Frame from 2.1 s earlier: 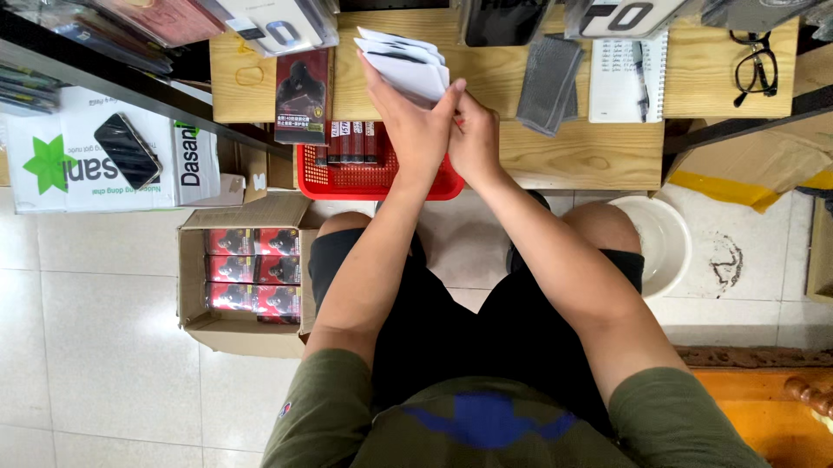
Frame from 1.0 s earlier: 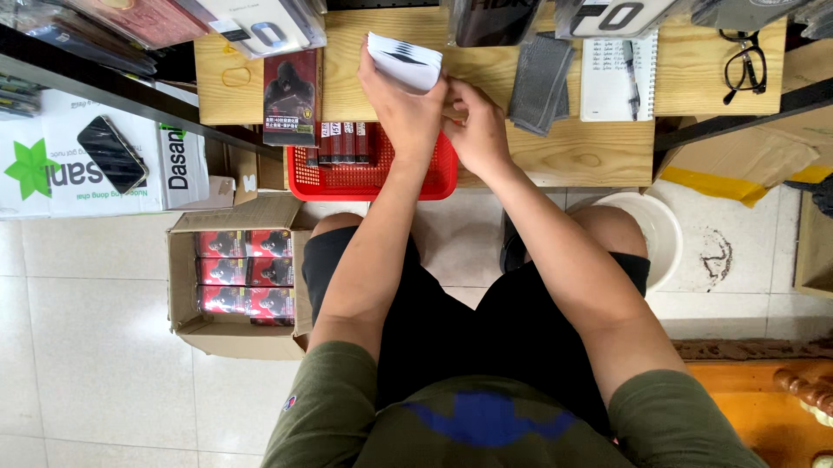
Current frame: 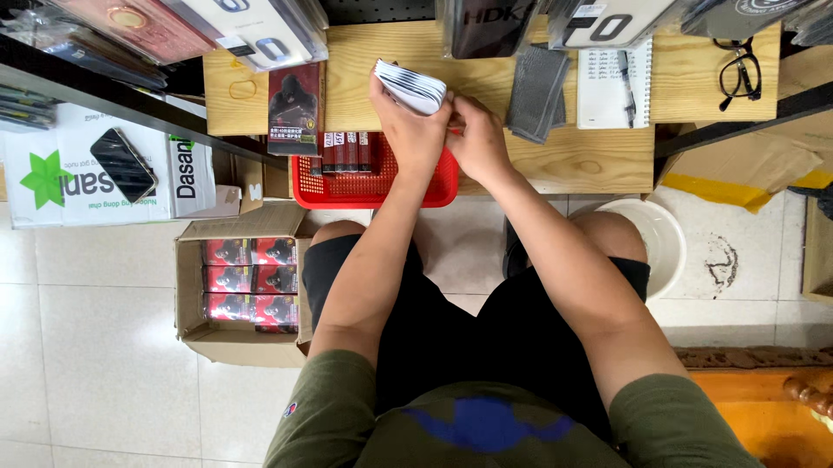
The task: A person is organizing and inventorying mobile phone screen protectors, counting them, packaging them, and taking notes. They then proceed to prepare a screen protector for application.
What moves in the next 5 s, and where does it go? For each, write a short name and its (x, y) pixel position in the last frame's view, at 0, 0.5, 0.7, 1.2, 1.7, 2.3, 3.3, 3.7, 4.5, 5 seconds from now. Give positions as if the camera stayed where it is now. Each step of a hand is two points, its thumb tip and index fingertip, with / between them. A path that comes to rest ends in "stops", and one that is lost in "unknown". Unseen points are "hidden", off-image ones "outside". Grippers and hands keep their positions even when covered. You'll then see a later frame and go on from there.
stack of white-sleeved screen protectors: (411, 88) (428, 129) (422, 153) (397, 163) (386, 151) (434, 160) (457, 158) (449, 161) (458, 145) (465, 136)
gray cleaning cloth: (536, 94) (536, 94) (536, 94) (536, 94) (526, 81) (491, 89) stops
left hand: (450, 96)/(377, 68) (415, 121)/(423, 104) (401, 163)/(462, 129) (380, 167)/(425, 129) (372, 152)/(407, 116) (436, 159)/(440, 142) (447, 166)/(441, 141) (451, 164)/(446, 144) (417, 162)/(422, 146) (404, 146)/(423, 135)
right hand: (444, 119)/(447, 117) (448, 159)/(438, 152) (457, 169)/(447, 172) (557, 273)/(569, 272) (513, 114)/(527, 100) (446, 177)/(464, 153) (487, 141)/(491, 144) (472, 146)/(476, 147) (499, 128)/(500, 131) (507, 128)/(510, 117)

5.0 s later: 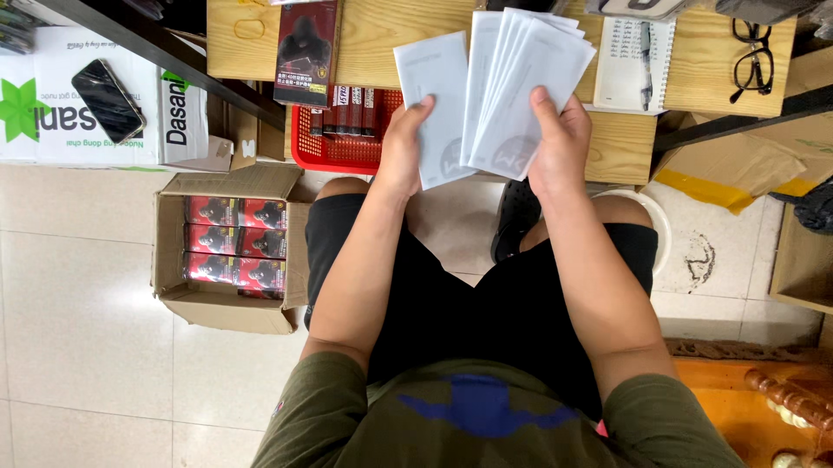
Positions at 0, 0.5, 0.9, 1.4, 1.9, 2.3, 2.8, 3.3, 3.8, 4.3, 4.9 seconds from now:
stack of white-sleeved screen protectors: (492, 96) (477, 66) (469, 38) (467, 44) (466, 42) (469, 41) (466, 47) (449, 48) (457, 46) (458, 50) (461, 60)
left hand: (430, 100)/(448, 91) (477, 87)/(447, 62) (472, 52)/(445, 15) (498, 55)/(423, 11) (469, 46)/(439, 25) (466, 49)/(444, 27) (497, 70)/(424, 15) (493, 57)/(416, 13) (461, 61)/(430, 16) (444, 56)/(435, 35) (443, 57)/(443, 45)
right hand: (537, 91)/(538, 81) (491, 82)/(494, 69) (474, 57)/(484, 36) (472, 62)/(481, 53) (483, 59)/(480, 48) (485, 59)/(484, 65) (481, 61)/(482, 60) (481, 67)/(471, 75) (477, 66)/(478, 72) (476, 66)/(477, 66) (479, 67)/(480, 61)

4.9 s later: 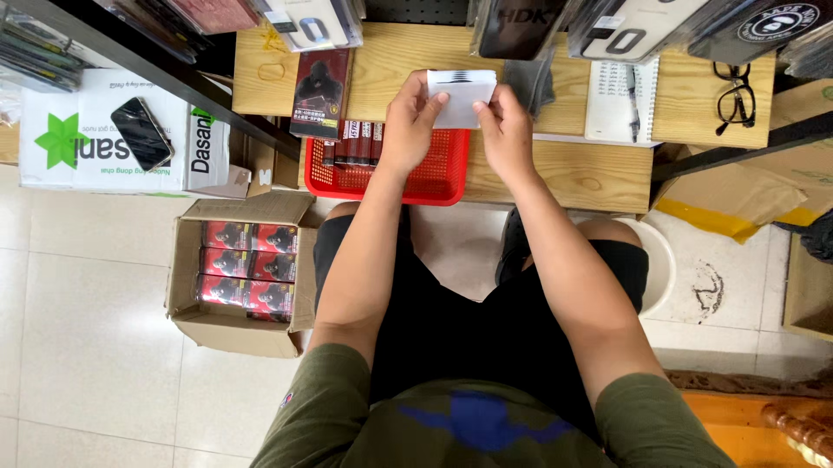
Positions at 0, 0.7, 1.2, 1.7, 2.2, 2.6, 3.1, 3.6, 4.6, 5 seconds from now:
stack of white-sleeved screen protectors: (461, 97) (472, 153) (507, 225) (551, 316) (531, 332) (514, 329) (549, 320) (555, 325) (500, 338) (475, 354)
red and black screen protector box: (320, 92) (323, 90) (423, 234) (430, 380) (422, 417) (419, 403) (470, 406) (466, 411) (458, 409) (451, 405)
left hand: (443, 95)/(443, 84) (346, 116)/(304, 74) (435, 281)/(401, 229) (440, 386)/(389, 333) (426, 379)/(401, 344) (406, 364)/(382, 355) (451, 373)/(452, 338) (434, 371)/(445, 350) (435, 369)/(451, 350) (426, 363)/(442, 338)
right hand: (477, 104)/(478, 98) (459, 152)/(464, 153) (494, 240)/(503, 235) (542, 349)/(558, 289) (529, 360)/(531, 304) (513, 352)/(512, 321) (505, 350)/(531, 308) (531, 349)/(549, 307) (488, 366)/(489, 340) (477, 373)/(484, 331)

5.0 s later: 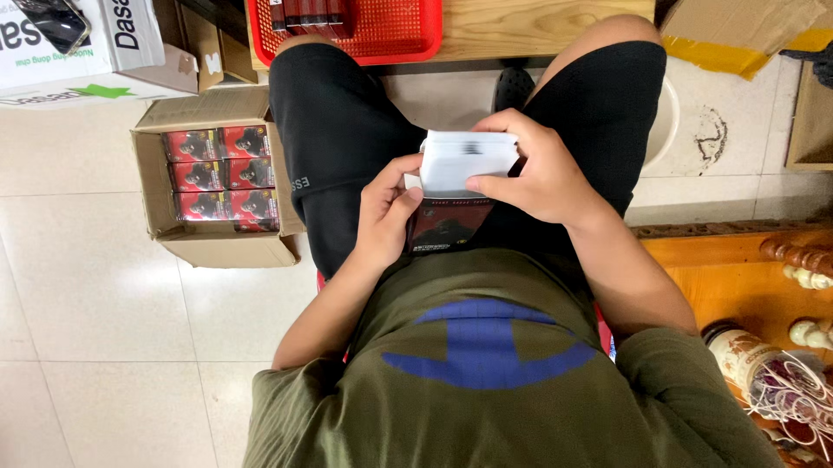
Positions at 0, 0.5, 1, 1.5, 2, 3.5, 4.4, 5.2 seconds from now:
stack of white-sleeved screen protectors: (467, 162) (441, 192) (440, 202) (450, 181) hidden hidden hidden hidden
red and black screen protector box: (446, 222) (446, 222) (449, 225) (447, 215) (445, 213) (439, 11) (416, 95) (442, 124)
left hand: (414, 187)/(429, 160) (417, 197)/(430, 167) (429, 208)/(441, 177) (424, 197)/(405, 169) (432, 183)/(419, 160) (451, 73)/outside (368, 38)/(418, 17) (442, 63)/(466, 53)
right hand: (471, 184)/(474, 135) (464, 185)/(464, 188) (466, 202)/(463, 200) (484, 196)/(489, 163) (478, 191)/(488, 151) (467, 36)/(482, 3) (399, 144)/(384, 96) (455, 51)/(453, 54)

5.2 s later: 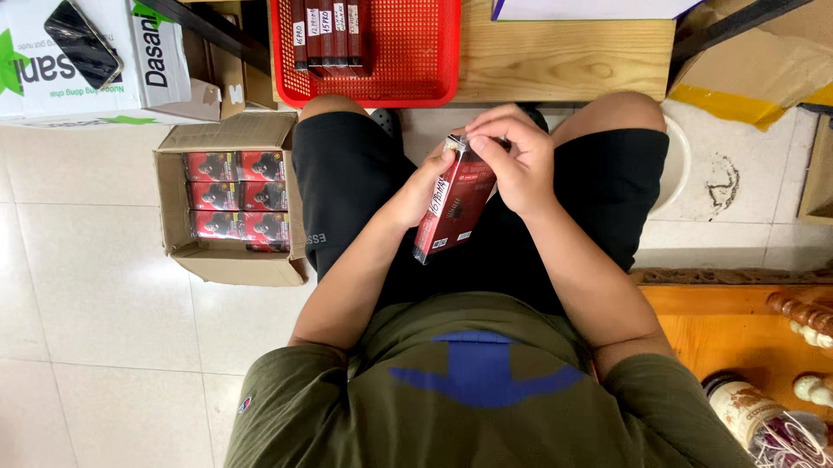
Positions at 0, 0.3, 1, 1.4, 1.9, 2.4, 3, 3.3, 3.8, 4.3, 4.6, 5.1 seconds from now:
red and black screen protector box: (456, 198) (457, 200) (447, 174) (433, 178) (428, 185) (456, 235) (397, 187) (414, 168) (452, 148) (388, 88) outside outside
left hand: (458, 142)/(482, 130) (464, 153)/(486, 143) (420, 142)/(453, 97) (407, 152)/(441, 114) (391, 168)/(432, 124) (418, 204)/(462, 173) (338, 171)/(352, 122) (374, 168)/(374, 115) (435, 181)/(427, 125) (388, 121)/(386, 103) (393, 4)/(389, 2) outside
right hand: (472, 136)/(469, 137) (477, 140)/(472, 141) (554, 121)/(491, 88) (477, 321)/(432, 243) (438, 270)/(426, 202) (451, 261)/(444, 209) (410, 268)/(401, 214) (446, 213)/(422, 197) (469, 183)/(492, 119) (563, 100)/(584, 60) (619, 22)/outside outside

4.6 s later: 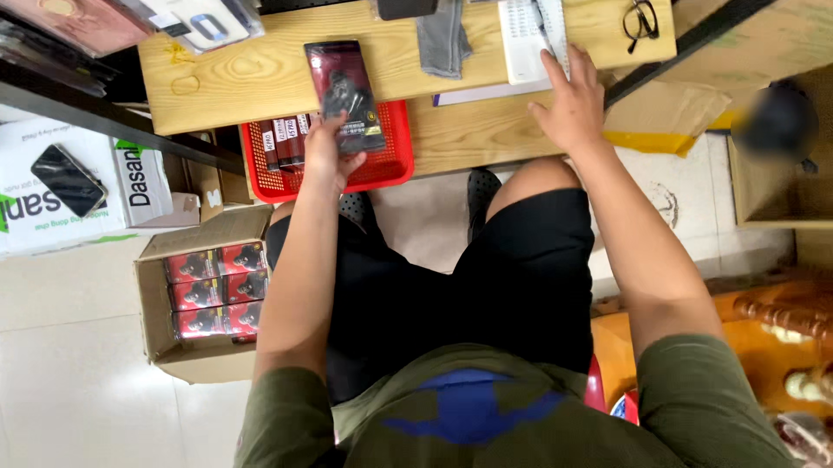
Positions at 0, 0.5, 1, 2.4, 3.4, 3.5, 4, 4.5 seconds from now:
red and black screen protector box: (345, 97) (329, 65) stops
small spiral notebook: (534, 39) (530, 49) (404, 177) (353, 259) (371, 62) (396, 80) (384, 99) (365, 82)
ballpoint pen: (543, 31) (534, 44) (392, 179) (468, 280) (397, 71) (383, 63) (358, 95) (358, 91)
left hand: (345, 117)/(342, 116) (319, 100)/(316, 104) (391, 157)/(436, 135) (331, 233)/(378, 205) (350, 78)/(414, 51) (361, 103)/(409, 82) (359, 117)/(404, 96) (359, 97)/(415, 69)
right hand: (531, 104)/(544, 53) (552, 86)/(540, 70) (450, 201)/(442, 196) (525, 219)/(517, 190) (401, 122)/(411, 117) (393, 119)/(402, 113) (380, 134)/(391, 138) (378, 135)/(388, 142)

